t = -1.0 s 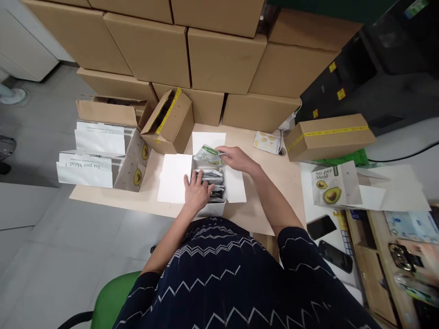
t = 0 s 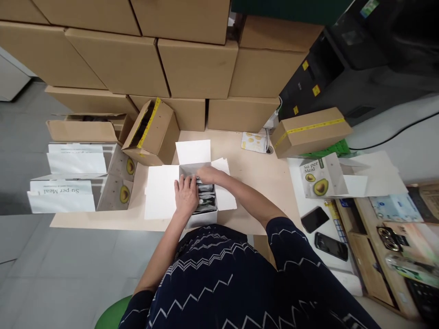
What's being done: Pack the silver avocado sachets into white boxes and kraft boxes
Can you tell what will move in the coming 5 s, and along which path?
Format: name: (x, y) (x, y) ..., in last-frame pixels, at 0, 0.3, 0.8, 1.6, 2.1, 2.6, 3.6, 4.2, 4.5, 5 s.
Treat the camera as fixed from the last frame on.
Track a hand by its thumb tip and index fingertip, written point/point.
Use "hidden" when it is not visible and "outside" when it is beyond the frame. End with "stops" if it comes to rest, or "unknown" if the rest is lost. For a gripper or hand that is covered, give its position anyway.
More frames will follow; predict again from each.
white Super Meal avocado box: (198, 190) (198, 190) (198, 190) (198, 190) (198, 190) (198, 190) (198, 191) (203, 177) (208, 179) (208, 180)
silver sachet with yellow avocado print: (254, 142) (254, 142) (253, 139) (241, 166) (250, 152) (198, 168) (196, 172) hidden hidden hidden
left hand: (196, 186)/(195, 177) (195, 183)/(196, 179) (196, 184)/(197, 182) (197, 184)/(198, 182) (197, 184)/(198, 184) (197, 183)/(198, 183) (184, 218)/(184, 224) (176, 186)/(172, 187) (169, 188)/(162, 185) (198, 198)/(202, 189)
right hand: (200, 178)/(198, 182) (199, 176)/(199, 181) (245, 143)/(256, 137) (232, 180)/(236, 172) (263, 158)/(259, 154) (212, 162)/(206, 163) (211, 162)/(211, 156) (231, 167)/(229, 166) (236, 190)/(235, 187) (226, 195)/(221, 186)

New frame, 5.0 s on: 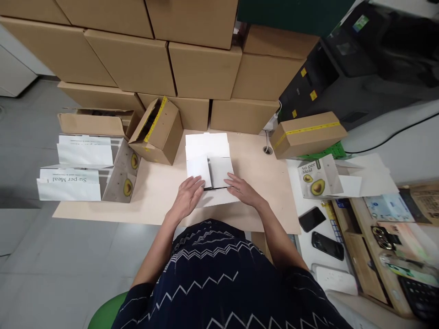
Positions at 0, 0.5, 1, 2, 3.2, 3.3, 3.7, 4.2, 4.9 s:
white Super Meal avocado box: (210, 175) (211, 175) (210, 172) (212, 176) (209, 175) (209, 176) (212, 178) (213, 171) (222, 152)
left hand: (201, 189)/(205, 182) (185, 198)/(200, 187) (197, 183)/(188, 167) (199, 179)/(191, 157) (201, 183)/(198, 174) (202, 187)/(197, 174) (205, 190)/(198, 173) (201, 169)/(193, 160) (210, 158)/(206, 151)
right hand: (227, 189)/(222, 181) (238, 208)/(224, 184) (229, 177)/(230, 170) (228, 173)/(226, 162) (225, 181)/(224, 168) (226, 187)/(226, 169) (228, 189)/(229, 169) (235, 174)/(232, 166) (239, 155)/(238, 152)

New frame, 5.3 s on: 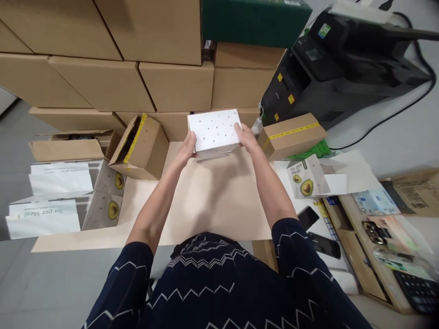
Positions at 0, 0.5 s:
white Super Meal avocado box: (215, 133) (234, 150)
left hand: (194, 131)/(196, 131) (210, 172)/(201, 150)
right hand: (234, 123)/(232, 128) (277, 147)/(262, 140)

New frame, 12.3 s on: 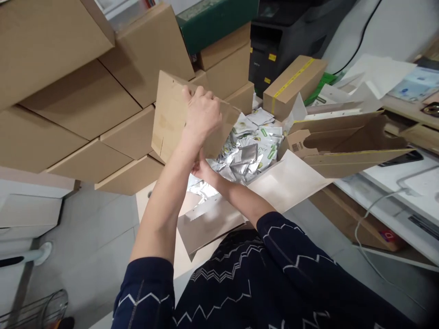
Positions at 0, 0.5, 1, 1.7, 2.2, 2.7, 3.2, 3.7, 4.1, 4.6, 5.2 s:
open plain kraft box: (190, 122) (169, 91) (104, 171) (145, 237) (143, 230) (146, 228) (147, 228) (145, 239) (149, 244) (161, 241) (182, 234)
empty white Super Meal box with open flaps: (209, 224) (209, 224) (209, 224) (209, 224) (210, 165) (267, 112) (274, 114) stops
small bunch of silver sachets: (193, 220) (193, 220) (193, 220) (193, 220) (193, 220) (193, 220) (193, 220) (204, 218) (210, 219) (198, 212) (203, 208)
left hand: (216, 111)/(215, 108) (199, 88)/(200, 85) (90, 228)/(62, 220) (168, 262)/(161, 258) (162, 263)/(158, 261) (174, 251)/(167, 242) (177, 249)/(168, 236) (176, 248)/(169, 233) (188, 262)/(189, 260) (192, 248)/(193, 247) (213, 244)/(211, 238)
right hand: (201, 145)/(191, 154) (189, 130)/(178, 144) (158, 179)/(162, 171) (200, 223)/(194, 214) (218, 146)/(213, 142) (258, 113)/(251, 129) (194, 229)/(195, 228) (204, 226)/(198, 223) (210, 223)/(203, 222) (200, 213)/(194, 209) (205, 200)/(205, 202)

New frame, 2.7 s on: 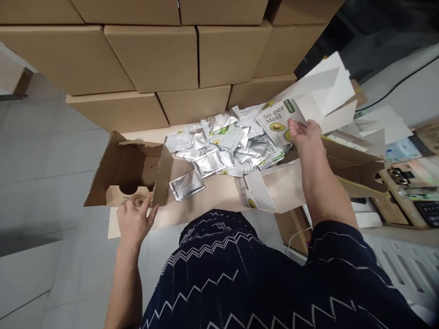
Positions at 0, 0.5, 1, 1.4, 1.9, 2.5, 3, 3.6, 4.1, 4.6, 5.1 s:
open plain kraft box: (132, 172) (133, 173) (134, 182) (136, 188) (146, 191) (173, 192) (167, 197) (173, 193) (161, 193) (175, 182) (171, 180)
small bunch of silver sachets: (187, 186) (187, 186) (191, 186) (197, 189) (202, 176) (206, 174) (201, 183) (206, 180) (199, 182) hidden hidden
left hand: (155, 206)/(150, 195) (158, 205)/(153, 190) (161, 203)/(157, 187) (171, 220)/(170, 219) (174, 209)/(174, 209) (201, 211)/(198, 206) (159, 171)/(154, 152) (166, 172)/(158, 158) (189, 220)/(187, 219) (192, 216)/(187, 219) (195, 210)/(191, 213)
right hand: (303, 105)/(285, 118) (206, 190)/(204, 189) (188, 193)/(182, 189) (195, 193)/(188, 190) (205, 178)/(198, 172) (212, 167)/(210, 170) (205, 173)/(203, 172) (208, 173)/(205, 174) (202, 175)/(197, 174) (187, 205)/(186, 206) (188, 204)/(191, 204)

